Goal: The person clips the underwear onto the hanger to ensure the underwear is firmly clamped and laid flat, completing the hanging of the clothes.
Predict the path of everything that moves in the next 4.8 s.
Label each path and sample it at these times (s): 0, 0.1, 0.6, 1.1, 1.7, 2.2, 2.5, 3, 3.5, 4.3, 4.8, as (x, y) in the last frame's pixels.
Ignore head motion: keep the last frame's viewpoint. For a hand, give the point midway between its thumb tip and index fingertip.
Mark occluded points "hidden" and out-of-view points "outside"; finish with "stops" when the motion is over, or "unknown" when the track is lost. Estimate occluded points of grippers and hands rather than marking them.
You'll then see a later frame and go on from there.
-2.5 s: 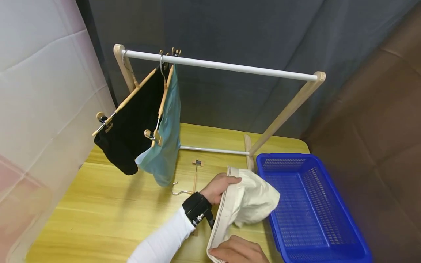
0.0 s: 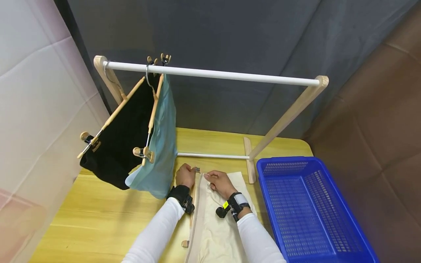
left hand: (198, 169) (198, 169) (196, 166) (202, 175) (200, 176) (199, 174) (200, 174) (204, 174) (204, 174) (192, 191) (188, 243)
right hand: (209, 177) (210, 176) (210, 176) (212, 176) (212, 176) (211, 176) (210, 178) (212, 176) (212, 175) (210, 176) (199, 246)

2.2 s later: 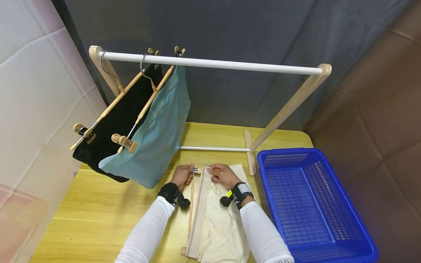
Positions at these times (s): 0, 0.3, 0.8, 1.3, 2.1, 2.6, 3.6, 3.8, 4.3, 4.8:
cream underwear: (220, 216) (219, 216) (220, 215) (219, 216) (219, 216) (224, 211) (225, 209) stops
left hand: (199, 168) (201, 168) (204, 168) (205, 167) (192, 185) (190, 235) (189, 243) (188, 243) (188, 238) (189, 237)
right hand: (211, 170) (211, 171) (212, 170) (212, 169) (211, 170) (201, 238) (204, 254) (208, 256) (209, 255) (205, 256)

